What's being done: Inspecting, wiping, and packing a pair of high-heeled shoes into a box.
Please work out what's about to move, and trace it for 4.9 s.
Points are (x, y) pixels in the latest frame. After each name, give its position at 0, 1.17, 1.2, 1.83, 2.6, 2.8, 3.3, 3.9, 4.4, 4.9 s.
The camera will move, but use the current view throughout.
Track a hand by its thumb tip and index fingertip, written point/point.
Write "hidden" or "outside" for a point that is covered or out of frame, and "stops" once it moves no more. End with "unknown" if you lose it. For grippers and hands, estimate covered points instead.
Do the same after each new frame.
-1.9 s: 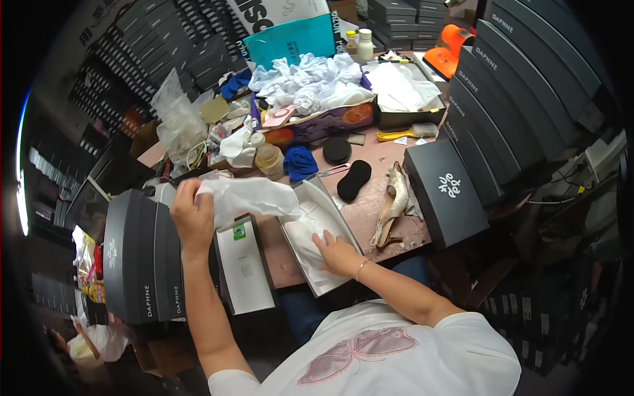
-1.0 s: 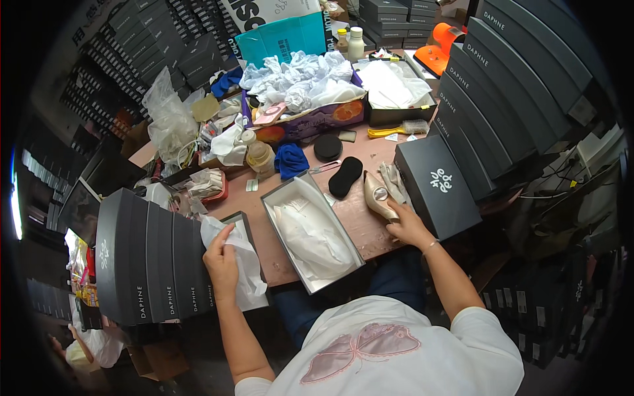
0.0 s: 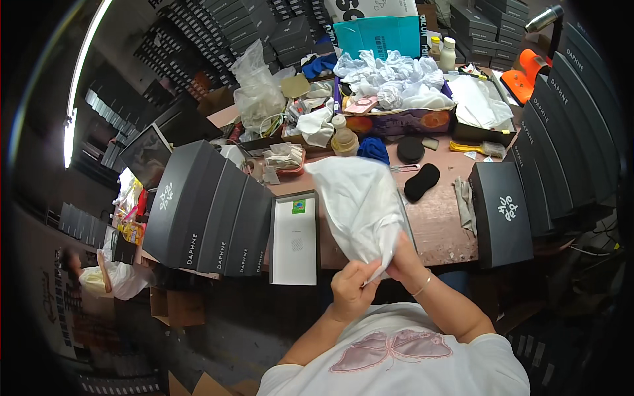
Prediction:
white fabric dust bag: (362, 210) (434, 247) (439, 245) (381, 204) hidden hidden hidden hidden hidden hidden
gray shoebox base: (404, 223) (404, 223) (404, 223) (404, 223) (342, 215) (375, 238) (480, 197) (486, 201) stops
gray shoebox lid: (294, 239) (294, 239) (294, 239) (294, 239) (387, 219) (377, 225) (509, 192) (517, 191) stops
gray shoebox base: (196, 210) (196, 210) (196, 210) (196, 210) (196, 210) (196, 210) (196, 210) (226, 203) (358, 245) (375, 227)
gray shoebox lid: (169, 199) (169, 199) (169, 199) (169, 199) (169, 199) (169, 199) (169, 199) (184, 197) (361, 234) (303, 234)
left hand: (377, 269)/(378, 258) (432, 246)/(417, 205) (425, 233)/(410, 196) (374, 236)/(380, 225) (355, 253)/(352, 243) (353, 243)/(348, 235) (452, 263)/(450, 218) (161, 242)/(163, 233) (347, 270)/(345, 258) (269, 240)/(273, 232)
right hand: (383, 228)/(374, 224) (434, 265)/(416, 249) (441, 264)/(427, 246) (381, 206)/(389, 179) (408, 223)/(417, 200) (391, 221)/(405, 220) (533, 198)/(537, 180) (369, 247)/(362, 217) (390, 257)/(393, 244) (353, 281)/(346, 253)

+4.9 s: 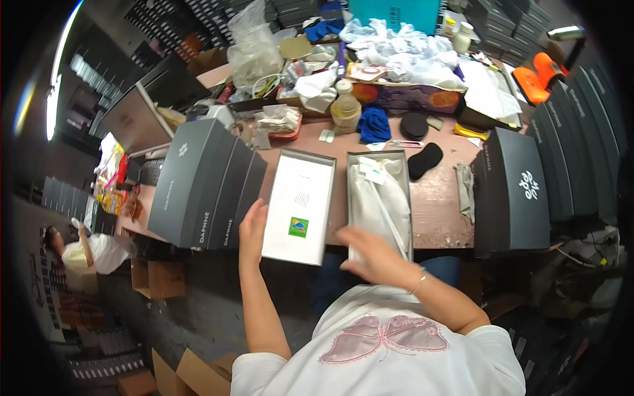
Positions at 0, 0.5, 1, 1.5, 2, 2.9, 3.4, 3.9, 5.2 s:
gray shoebox lid: (299, 207) (285, 219) stops
white fabric dust bag: (388, 198) (388, 193) (414, 205) (356, 211) (359, 233) (363, 244) (336, 209) (281, 183) (275, 152)
champagne high-heeled shoe: hidden hidden hidden hidden hidden hidden hidden (407, 195) (352, 238)
white paper stuffing ball: hidden hidden hidden hidden hidden hidden hidden (409, 195) (393, 199)
left hand: (259, 211)/(262, 202) (384, 217)/(380, 204) (381, 218)/(379, 208) (342, 252)/(363, 235) (351, 227)/(360, 217) (341, 232)/(360, 222) (310, 225)/(324, 200) (194, 189)/(205, 183) (328, 243)/(351, 230)
right hand: (351, 261)/(345, 230) (395, 208)/(388, 184) (425, 188)/(409, 180) (390, 215)/(385, 210) (376, 204)/(378, 185) (374, 245)/(378, 242) (371, 250)/(373, 213) (416, 214)/(424, 184) (333, 236)/(341, 231)

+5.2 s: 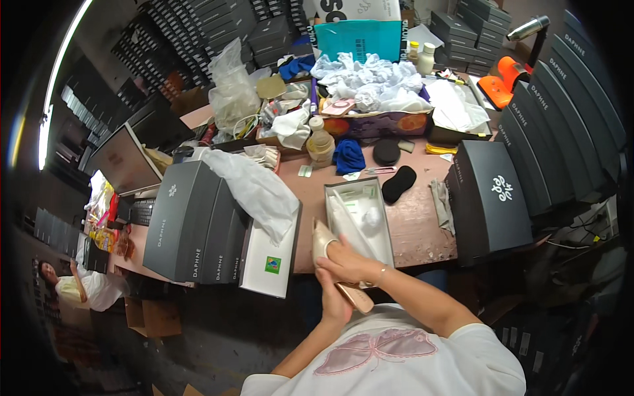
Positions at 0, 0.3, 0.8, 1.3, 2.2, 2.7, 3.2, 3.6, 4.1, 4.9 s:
champagne high-heeled shoe: (335, 264) (336, 284) (332, 290) (340, 302) (355, 290) (353, 283) (357, 290) (332, 263) (324, 273) (333, 272)
small grayish wiping cloth: (442, 206) (442, 206) (442, 206) (442, 206) (442, 206) (442, 206) (442, 206) (442, 206) (442, 206) (437, 191)
left hand: (312, 270)/(334, 257) (301, 246)/(316, 239) (308, 257)/(315, 247) (317, 258)/(324, 249) (329, 253)/(337, 241) (339, 263)/(334, 237) (354, 276)/(341, 248) (278, 242)/(288, 238) (271, 267)/(285, 265) (304, 260)/(335, 256)
right hand: (316, 263)/(324, 258) (320, 284)/(327, 270) (334, 316)/(333, 295) (317, 279)/(326, 255) (347, 317)/(346, 290) (366, 303)/(368, 268) (353, 285)/(345, 292) (377, 272)/(368, 242) (376, 269)/(365, 256) (437, 197)/(438, 188)

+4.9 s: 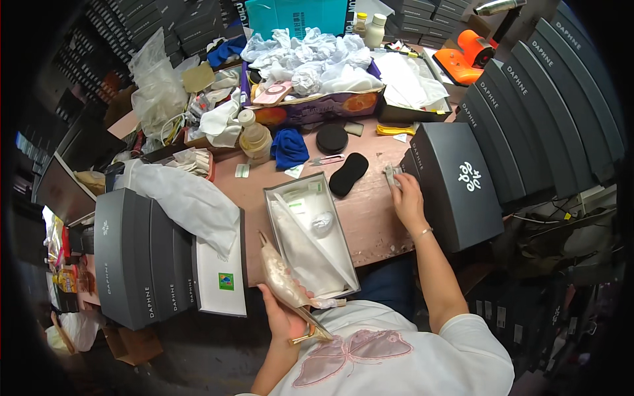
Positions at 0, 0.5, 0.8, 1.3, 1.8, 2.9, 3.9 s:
champagne high-heeled shoe: (289, 289) (300, 295) (308, 303) (312, 310) (313, 311) (305, 305) (268, 270)
small grayish wiping cloth: (393, 178) (381, 238) (345, 323) (337, 333) (333, 329) (342, 328) (260, 134)
left hand: (255, 283)/(287, 270) (270, 290)/(301, 281) (283, 301)/(309, 292) (288, 306)/(312, 297) (290, 307)/(314, 299) (280, 301)/(306, 295) (244, 268)/(272, 260)
right hand: (394, 185)/(394, 176) (376, 231)/(374, 229) (352, 331)/(347, 324) (344, 344)/(340, 336) (340, 339)/(337, 333) (342, 335)/(338, 327) (255, 122)/(250, 109)

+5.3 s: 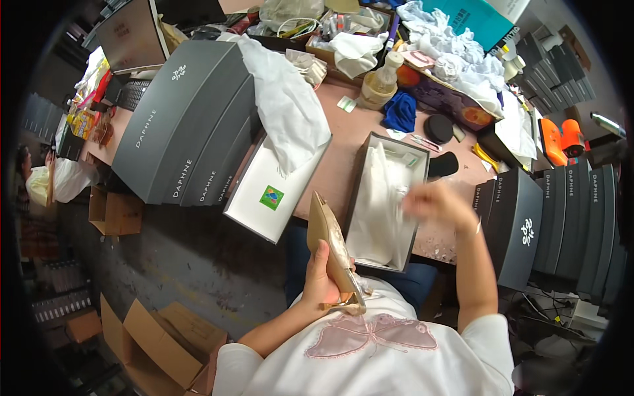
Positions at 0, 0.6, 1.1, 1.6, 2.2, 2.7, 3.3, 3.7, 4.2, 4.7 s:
champagne high-heeled shoe: (334, 252) (352, 264) (353, 266) (353, 267) (354, 267) (355, 268) (353, 268) (352, 267) (327, 228) (384, 289)
small grayish wiping cloth: (406, 210) (386, 294) (380, 294) (371, 292) (368, 302) (373, 309) (371, 310) (366, 299) (376, 298) (421, 262)
left hand: (316, 241)/(340, 243) (339, 254)/(356, 260) (343, 262)/(357, 261) (342, 263)/(356, 263) (341, 262)/(356, 262) (344, 263)/(357, 265) (343, 261)/(356, 262) (343, 262)/(354, 263) (308, 224)/(329, 213) (340, 249)/(384, 250)
right hand: (409, 201)/(407, 200) (386, 312)/(388, 303) (370, 314)/(374, 305) (369, 311)/(373, 305) (369, 315)/(372, 308) (373, 316)/(376, 310) (372, 313)/(375, 307) (369, 308)/(372, 302) (380, 302)/(379, 299) (431, 267)/(429, 265)

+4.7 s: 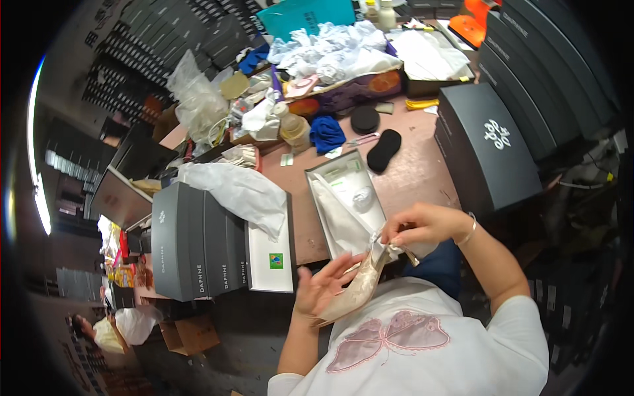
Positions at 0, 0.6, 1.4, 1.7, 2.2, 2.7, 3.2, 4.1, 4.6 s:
champagne high-heeled shoe: (361, 285) (365, 283) (368, 291) (370, 291) (367, 292) (366, 287) (367, 293) (369, 295) (366, 287)
small grayish wiping cloth: (382, 246) (402, 247) (359, 272) (360, 273) (359, 264) (373, 259) (358, 272) (360, 275) (370, 259)
left hand: (299, 272)/(350, 253) (356, 265)/(375, 263) (357, 273)/(373, 270) (357, 273)/(372, 269) (355, 271)/(375, 273) (352, 269)/(375, 272) (361, 281)/(371, 271) (369, 285)/(376, 278) (362, 288)/(375, 276)
right hand: (394, 244)/(395, 243) (397, 243)/(396, 239) (369, 278)/(365, 272) (371, 282)/(367, 275) (368, 273)/(363, 267) (378, 252)/(375, 247) (366, 278)/(365, 273) (368, 273)/(369, 268) (375, 254)/(371, 248)

